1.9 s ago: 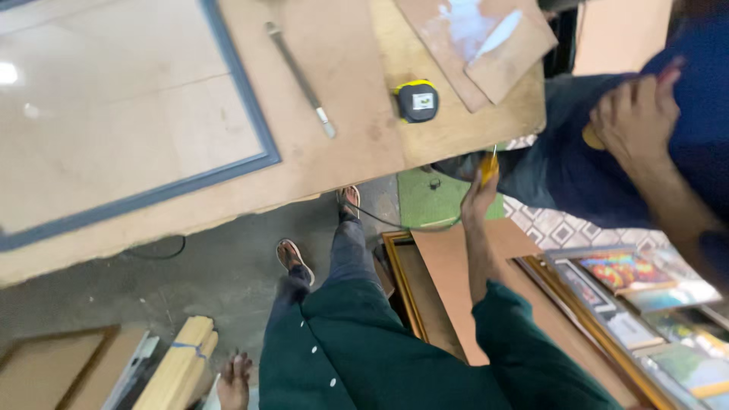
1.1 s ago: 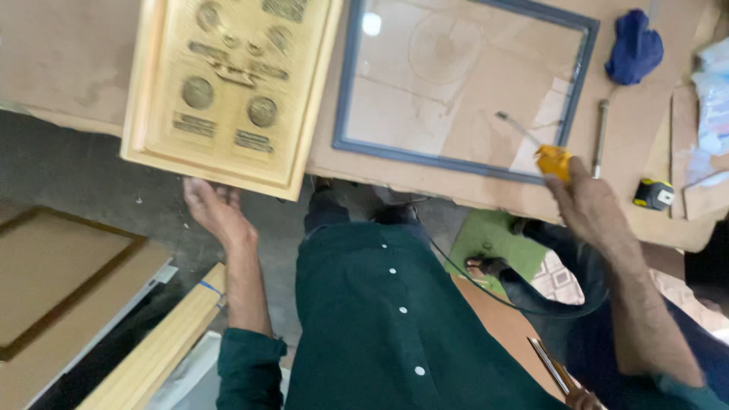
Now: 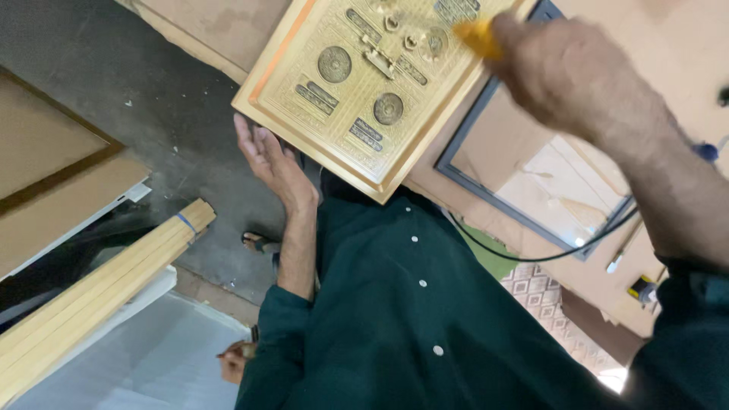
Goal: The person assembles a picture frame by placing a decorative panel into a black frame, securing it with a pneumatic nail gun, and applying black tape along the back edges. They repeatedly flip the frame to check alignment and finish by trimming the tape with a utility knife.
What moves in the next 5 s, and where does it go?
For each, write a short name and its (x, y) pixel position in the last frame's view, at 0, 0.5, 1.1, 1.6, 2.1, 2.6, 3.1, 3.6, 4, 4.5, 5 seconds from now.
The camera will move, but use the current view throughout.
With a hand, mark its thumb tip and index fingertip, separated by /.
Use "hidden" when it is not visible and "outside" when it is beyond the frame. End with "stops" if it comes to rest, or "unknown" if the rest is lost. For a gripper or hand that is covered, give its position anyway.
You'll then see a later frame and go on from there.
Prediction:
yellow air blow gun: (480, 38) (354, 61) (370, 114) (478, 118) (585, 122) (649, 289) (642, 238) (677, 256) (669, 268) (676, 273) (676, 273)
gold decorative panel with dark back: (385, 51) (387, 37) (391, 44) (394, 44) (402, 43) (402, 37) (416, 43) (438, 57) (517, 68) (617, 101) outside
left hand: (265, 132)/(240, 114) (225, 113)/(230, 98) (275, 126)/(252, 116) (331, 166)/(318, 155) (332, 160)/(334, 146) (333, 156)/(331, 149) (330, 157)/(324, 135) (347, 188)/(334, 156) (384, 200)/(382, 166) (483, 170)/(483, 127) (657, 13)/outside
right hand: (497, 68)/(518, 47) (380, 82)/(381, 46) (403, 127)/(395, 100) (567, 28)/outside (579, 155)/(583, 140) (641, 300)/(641, 306) (638, 247)/(626, 241) (671, 260)/(662, 261) (672, 269)/(668, 269) outside outside

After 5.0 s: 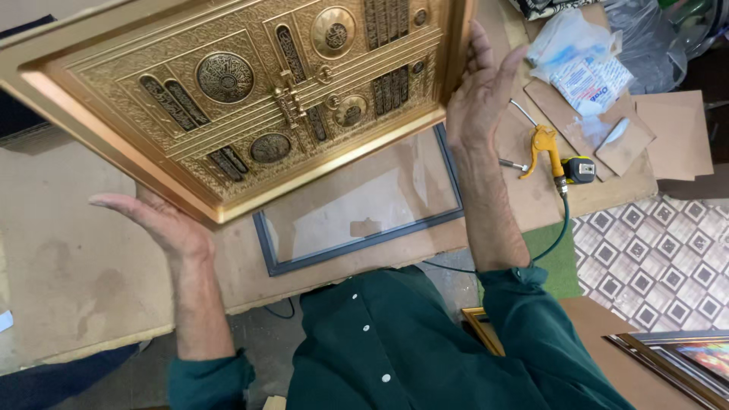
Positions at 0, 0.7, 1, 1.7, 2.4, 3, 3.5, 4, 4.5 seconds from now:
gold decorative panel with dark back: (273, 93) (359, 178) (360, 183) (344, 179) (340, 175) (342, 176) (353, 181) (353, 178) (352, 172)
black picture frame with glass: (353, 188) (353, 188) (353, 188) (353, 188) (353, 188) (342, 178) (357, 181) (358, 176) (359, 170)
left hand: (103, 206)/(128, 153) (266, 195)/(246, 178) (272, 199)/(261, 189) (266, 198)/(257, 188) (269, 195)/(258, 191) (282, 271)/(272, 262) (292, 276)/(278, 263) (293, 275)/(279, 261) (282, 261)/(264, 255)
right hand: (520, 61)/(468, 31) (450, 162)/(455, 121) (440, 170)/(446, 133) (421, 163)/(437, 131) (410, 165)/(437, 135) (463, 216)/(466, 207) (453, 229)/(461, 207) (454, 227)/(461, 206) (467, 210)/(466, 201)

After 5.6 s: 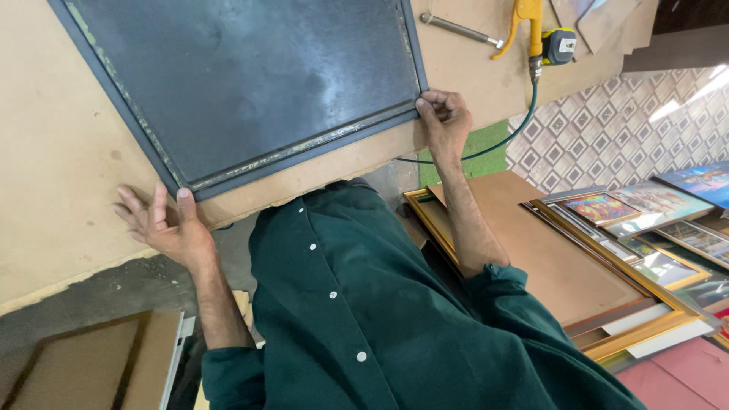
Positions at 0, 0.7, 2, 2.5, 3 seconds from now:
gold decorative panel with dark back: (251, 51) (259, 59) (244, 16) (213, 176) (161, 129)
black picture frame with glass: (251, 51) (259, 59) outside (209, 193) (160, 131)
left hand: (189, 191)/(171, 185) (123, 127)/(93, 113) (11, 154)/outside outside outside
right hand: (421, 104)/(426, 98) (418, 40)/(423, 18) outside (529, 29)/outside (497, 82)/(553, 58)

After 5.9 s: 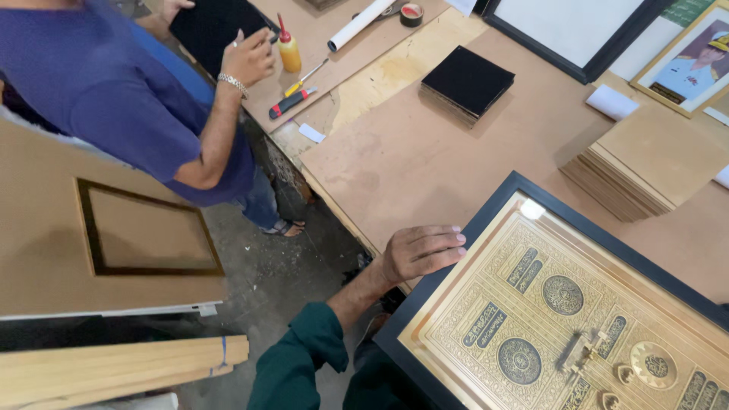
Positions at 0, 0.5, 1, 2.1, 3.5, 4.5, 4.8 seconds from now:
gold decorative panel with dark back: (592, 347) (586, 356) (585, 373) (560, 379) (517, 361) (534, 305) (534, 303)
black picture frame with glass: (592, 347) (586, 356) (585, 373) (558, 380) (515, 362) (534, 305) (534, 303)
left hand: (458, 258)/(462, 251) (448, 265)/(450, 251) (448, 260)/(452, 247) (433, 265)/(440, 255) (376, 226)/(386, 219) (461, 244)/(460, 236) (456, 242)/(453, 231)

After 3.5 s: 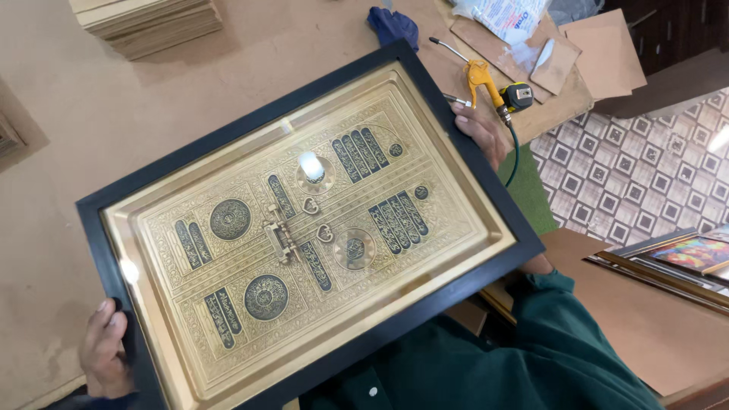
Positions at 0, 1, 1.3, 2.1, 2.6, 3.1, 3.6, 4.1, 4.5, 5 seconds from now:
gold decorative panel with dark back: (302, 231) (285, 156) (283, 155) (296, 130) (294, 131) (283, 147) (284, 149) (285, 158) (285, 156) (284, 163)
black picture frame with glass: (302, 233) (285, 156) (283, 155) (296, 130) (294, 131) (283, 147) (284, 150) (285, 158) (284, 156) (284, 163)
left hand: (129, 324)/(119, 315) (205, 200)/(196, 196) (203, 203)/(188, 202) (255, 204)/(237, 201) (257, 200)/(236, 199) (246, 216)/(226, 214) (241, 234)/(221, 229) (219, 257)/(219, 256) (231, 246)/(215, 247) (217, 256)/(203, 259)
right hand: (452, 139)/(462, 116) (372, 109)/(371, 96) (373, 118)/(375, 96) (402, 138)/(400, 120) (400, 135)/(395, 117) (395, 147)/(391, 130) (405, 157)/(397, 138) (407, 166)/(409, 148) (401, 162)/(403, 147) (393, 167)/(391, 152)

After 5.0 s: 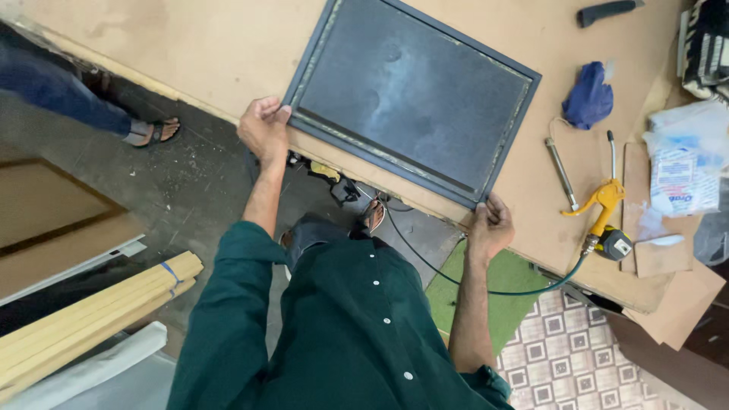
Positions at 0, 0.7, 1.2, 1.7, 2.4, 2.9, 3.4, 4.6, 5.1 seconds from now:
gold decorative panel with dark back: (412, 97) (396, 105) stops
black picture frame with glass: (412, 97) (392, 107) stops
yellow-green pneumatic nail gun: hidden hidden hidden hidden hidden hidden hidden (420, 106) (385, 81)
left hand: (284, 99)/(272, 88) (147, 349)/(146, 354) (142, 274)/(143, 265) (172, 297)/(173, 294) (183, 242)/(199, 255) (228, 252)/(203, 251) (219, 236)/(201, 242) (269, 219)/(265, 177) (317, 128)/(334, 106)
right hand: (484, 199)/(496, 188) (292, 270)/(295, 263) (259, 248)/(263, 232) (295, 215)/(300, 205) (187, 179)/(190, 167) unknown

